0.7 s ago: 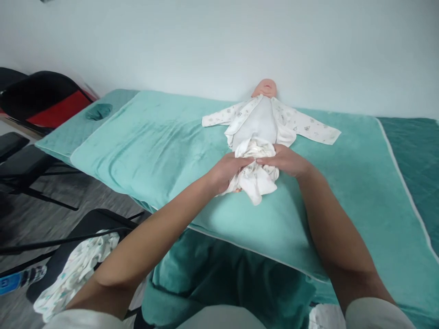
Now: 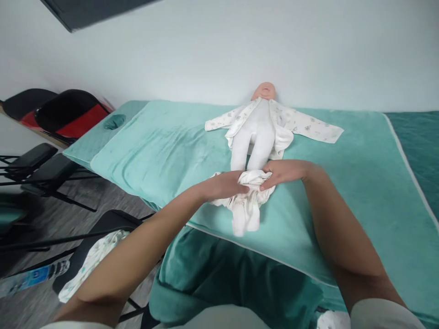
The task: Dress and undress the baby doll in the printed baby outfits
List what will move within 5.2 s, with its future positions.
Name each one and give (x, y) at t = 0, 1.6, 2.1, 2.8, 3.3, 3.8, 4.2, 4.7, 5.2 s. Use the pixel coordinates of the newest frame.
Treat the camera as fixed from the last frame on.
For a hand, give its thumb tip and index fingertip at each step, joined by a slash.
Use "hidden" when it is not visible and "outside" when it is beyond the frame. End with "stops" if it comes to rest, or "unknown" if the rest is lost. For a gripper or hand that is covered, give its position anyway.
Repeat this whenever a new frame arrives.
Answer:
white printed baby pants: (247, 197) (262, 163) (264, 160) (259, 167) (257, 160) (248, 161) (251, 157) stops
left hand: (253, 193)/(258, 184) (253, 144)/(258, 141) (255, 141)/(260, 137) (249, 161)/(252, 159) (253, 151)/(252, 147) (256, 148)/(248, 148) (260, 141)/(253, 143) (259, 135)/(252, 139) (262, 137)/(260, 139)
right hand: (260, 192)/(264, 188) (275, 150)/(283, 148) (273, 143)/(275, 140) (265, 159)/(267, 159) (272, 146)/(275, 144) (249, 152)/(257, 154) (260, 146)/(266, 146) (259, 147)/(258, 139) (263, 140)/(261, 134)

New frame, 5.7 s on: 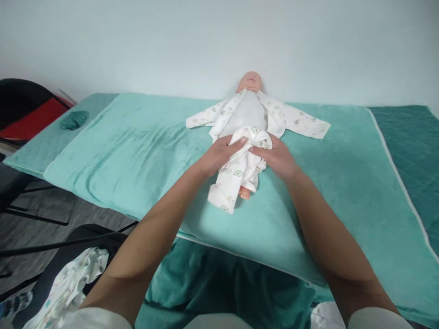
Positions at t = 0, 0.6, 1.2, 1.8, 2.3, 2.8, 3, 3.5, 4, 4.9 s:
white printed baby pants: (240, 165) (239, 167) (240, 166) (248, 163) (241, 172) (242, 184) (244, 187) (237, 190) (233, 191) (229, 193)
left hand: (251, 140)/(248, 148) (247, 138)/(247, 145) (247, 145)/(247, 141) (252, 159)/(252, 152) (239, 157)/(241, 157) (235, 188)/(232, 184) (234, 195)/(230, 192) (217, 201)/(215, 201) (213, 199)/(211, 199) (211, 192)/(208, 192)
right hand: (250, 150)/(250, 138) (244, 164)/(241, 160) (245, 153)/(242, 150) (251, 144)/(250, 138) (243, 157)/(244, 155) (247, 164)/(243, 162) (246, 164)/(242, 162) (242, 165)/(237, 168) (241, 170)/(234, 172) (236, 176)/(232, 176)

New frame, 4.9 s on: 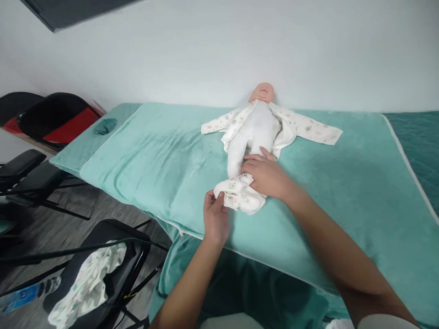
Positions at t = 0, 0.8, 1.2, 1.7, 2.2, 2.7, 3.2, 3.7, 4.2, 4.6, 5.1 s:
white printed baby pants: (241, 194) (239, 194) (239, 193) (240, 192) (239, 188) (232, 179) (236, 182) (237, 182) (237, 174) (235, 181) (236, 173)
left hand: (224, 191)/(221, 192) (224, 191)/(225, 195) (229, 187)/(231, 197) (225, 191)/(227, 197) (226, 182)/(225, 178) (228, 157)/(227, 151) (218, 170)/(219, 177) (231, 169)/(231, 173) (227, 157)/(226, 163) (227, 176)/(228, 179) (224, 157)/(222, 164)
right hand: (247, 178)/(244, 178) (248, 178)/(245, 178) (246, 176)/(244, 176) (246, 174)/(244, 175) (245, 175)/(244, 174) (239, 179)/(245, 173) (245, 168)/(247, 171) (241, 176)/(247, 173) (248, 167)/(251, 171) (240, 182)/(245, 172) (245, 170)/(250, 174)

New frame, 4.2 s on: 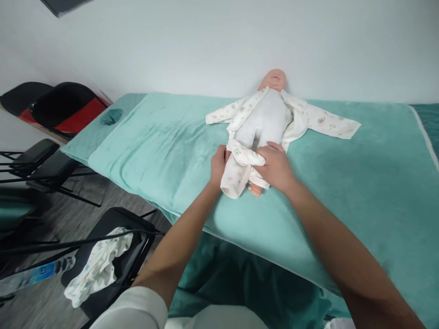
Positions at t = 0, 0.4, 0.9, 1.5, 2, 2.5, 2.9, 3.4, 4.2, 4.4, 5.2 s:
white printed baby pants: (241, 168) (239, 175) (241, 167) (245, 164) (247, 166) (246, 165) (246, 165) (246, 165) (240, 167) (239, 169) (251, 154)
left hand: (232, 150)/(230, 156) (231, 169)/(232, 173) (228, 150)/(226, 157) (229, 149)/(226, 152) (221, 155)/(222, 148) (242, 125)/(242, 115) (229, 106)/(231, 112) (213, 117)/(212, 122) (240, 146)/(242, 143) (240, 149)/(244, 148) (240, 118)/(234, 125)
right hand: (253, 161)/(256, 165) (244, 176)/(249, 166) (250, 164)/(255, 168) (255, 158)/(258, 159) (260, 149)/(254, 148) (285, 135)/(293, 124) (288, 115)/(294, 119) (324, 128)/(329, 135) (241, 157)/(251, 159) (242, 168)/(253, 163) (282, 121)/(287, 126)

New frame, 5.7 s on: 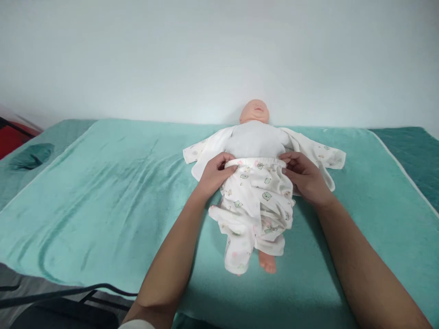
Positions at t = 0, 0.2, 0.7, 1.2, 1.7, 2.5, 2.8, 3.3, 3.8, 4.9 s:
left hand: (238, 166)/(235, 165) (233, 176)/(236, 172) (231, 182)/(233, 179) (230, 183)/(231, 180) (228, 162)/(224, 160) (231, 163)/(236, 153) (235, 162)/(237, 152) (237, 160)/(236, 156) (239, 160)/(241, 160) (238, 165)/(240, 165)
right hand: (280, 169)/(281, 159) (278, 167)/(283, 165) (281, 164)/(286, 162) (275, 170)/(283, 157) (274, 173)/(284, 156) (275, 168)/(282, 156) (276, 167)/(285, 156) (273, 168)/(281, 159) (271, 166)/(275, 157) (277, 162)/(273, 156)

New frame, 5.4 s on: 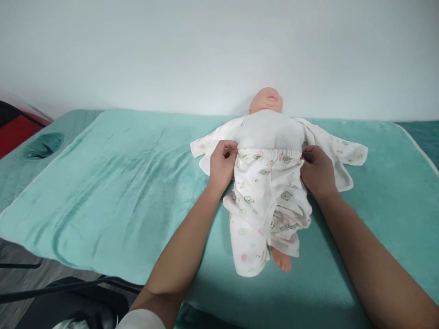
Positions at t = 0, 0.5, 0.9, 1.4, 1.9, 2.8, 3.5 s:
white printed baby pants: (267, 203) (267, 203) (267, 207) (267, 209) (265, 198) (265, 192) (268, 190)
left hand: (238, 153)/(238, 149) (249, 153)/(247, 141) (254, 159)/(252, 157) (254, 159)/(247, 161) (248, 135)/(243, 139) (252, 120)/(245, 127) (260, 118)/(251, 123)
right hand: (294, 156)/(296, 153) (299, 155)/(303, 150) (298, 156)/(299, 153) (287, 168)/(294, 163) (285, 140)/(293, 142) (276, 125)/(288, 131) (274, 118)/(282, 125)

